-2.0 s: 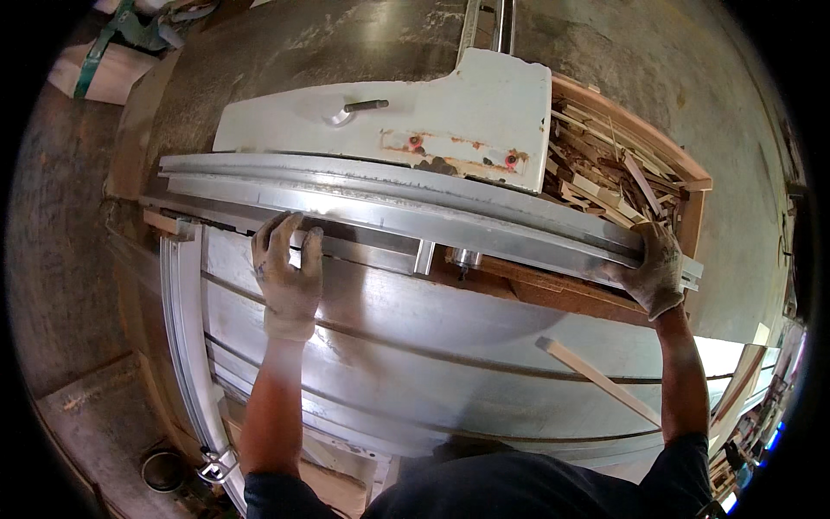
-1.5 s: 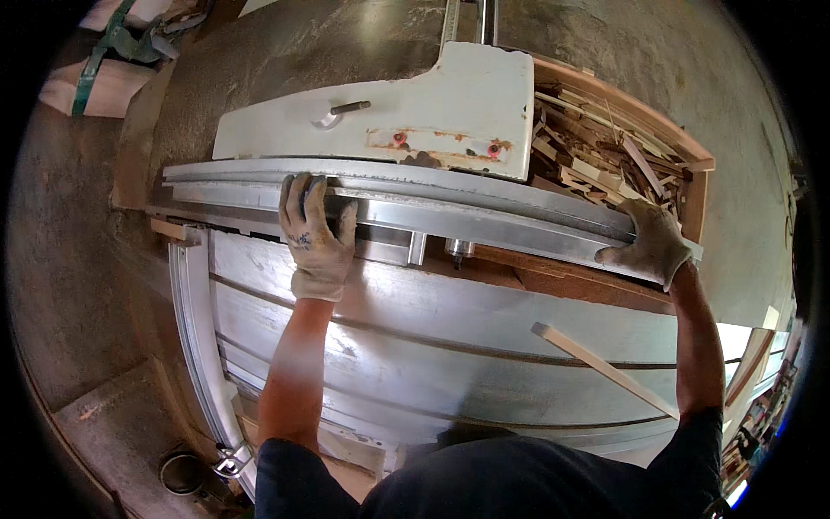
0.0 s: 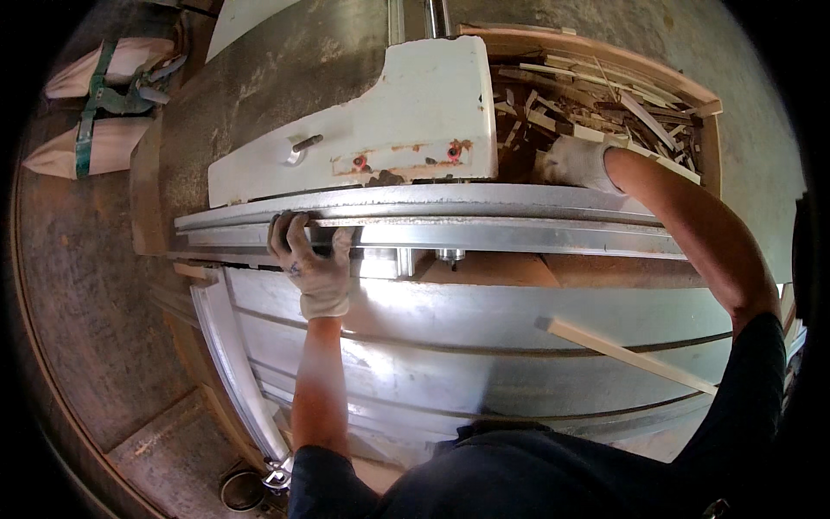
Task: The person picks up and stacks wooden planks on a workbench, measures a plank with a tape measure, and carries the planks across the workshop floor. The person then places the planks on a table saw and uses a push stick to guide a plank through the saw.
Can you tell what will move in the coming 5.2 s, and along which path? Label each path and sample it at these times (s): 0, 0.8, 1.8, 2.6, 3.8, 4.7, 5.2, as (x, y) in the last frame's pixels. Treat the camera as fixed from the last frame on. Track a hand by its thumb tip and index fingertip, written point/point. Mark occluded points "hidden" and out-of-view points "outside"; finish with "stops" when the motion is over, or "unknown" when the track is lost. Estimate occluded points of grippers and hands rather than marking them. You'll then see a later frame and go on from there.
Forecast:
long aluminum rip fence: (441, 217) (438, 217) (440, 217) (439, 217) (370, 221) (397, 221) (393, 221)
left hand: (352, 229)/(305, 217) (352, 229)/(306, 219) (353, 229)/(306, 220) (355, 230)/(307, 219) (362, 230)/(318, 221) (334, 198)/(297, 186) (329, 107)/(323, 121)
right hand: (558, 173)/(554, 171) (549, 152)/(548, 152) (542, 173)/(540, 172) (530, 126)/(532, 107) (514, 110)/(508, 120) (522, 194)/(538, 136) (576, 235)/(581, 181)

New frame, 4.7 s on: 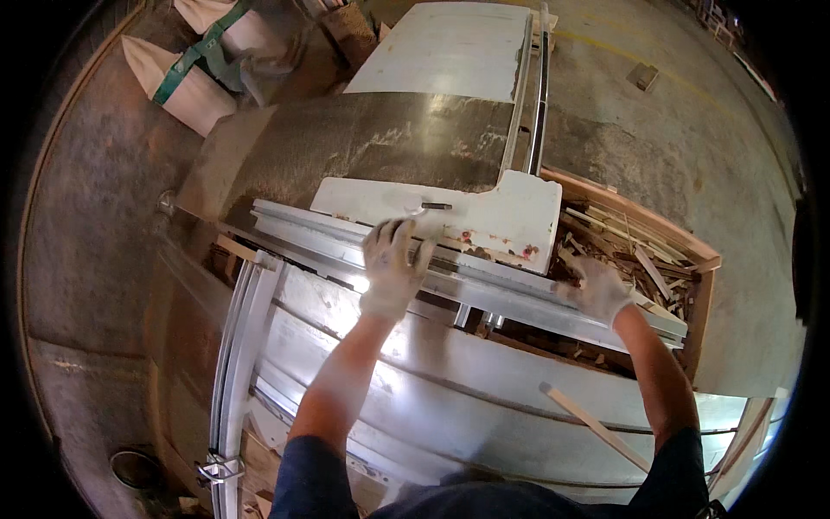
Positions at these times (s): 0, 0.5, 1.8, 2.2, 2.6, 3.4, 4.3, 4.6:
long aluminum rip fence: (473, 280) (467, 281) (506, 287) (504, 286) (506, 286) (528, 264) stops
metal locking lever: (434, 206) (430, 188) (446, 200) (443, 200) (443, 201) (421, 201) stops
left hand: (435, 245)/(413, 223) (453, 183)/(437, 190) (468, 197)/(458, 191) (473, 199)/(458, 197) (473, 199)/(464, 205) (461, 369)/(444, 341) outside outside
right hand: (559, 293)/(577, 259) (585, 333)/(597, 298) (647, 347)/(655, 316) (646, 347)/(655, 315) (647, 352)/(654, 319) (474, 462)/(476, 430) (482, 438)/(476, 410) (497, 428)/(491, 404)

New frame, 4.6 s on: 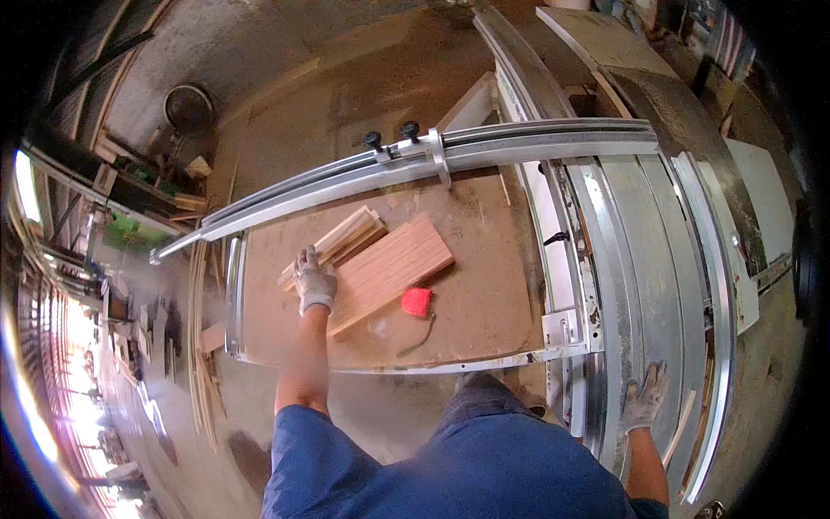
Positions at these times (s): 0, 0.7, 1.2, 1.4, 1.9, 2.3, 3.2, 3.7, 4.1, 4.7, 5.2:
short narrow wooden plank: (340, 247) (499, 237) (600, 300) (597, 286) (625, 241) (637, 181) (647, 169) stops
left hand: (332, 262)/(315, 246) (476, 249)/(479, 225) (575, 305)/(584, 285) (574, 293)/(580, 272) (606, 250)/(608, 236) (626, 187)/(624, 174) (638, 176)/(639, 169) (635, 202)/(637, 180) (597, 397)/(603, 386) (534, 436)/(530, 428) (564, 408)/(558, 398)
right hand: (636, 386)/(657, 366) (630, 378)/(653, 362) (622, 379)/(646, 362) (621, 381)/(646, 365) (614, 407)/(643, 390) (609, 420)/(640, 401) (601, 422)/(630, 410) (612, 419)/(640, 403) (619, 407)/(643, 388) (630, 408)/(658, 392) (636, 410)/(661, 392)

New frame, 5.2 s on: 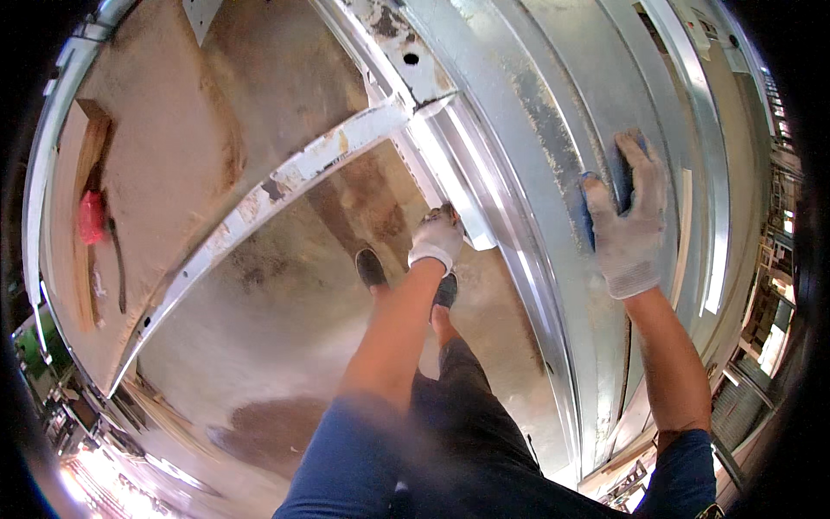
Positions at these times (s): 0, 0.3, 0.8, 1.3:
left hand: (459, 222)/(444, 211) (462, 220)/(448, 205) (428, 263)/(417, 242) (353, 333)/(346, 315)
right hand: (587, 187)/(623, 140) (590, 180)/(623, 136) (568, 182)/(609, 137) (632, 288)/(649, 270)

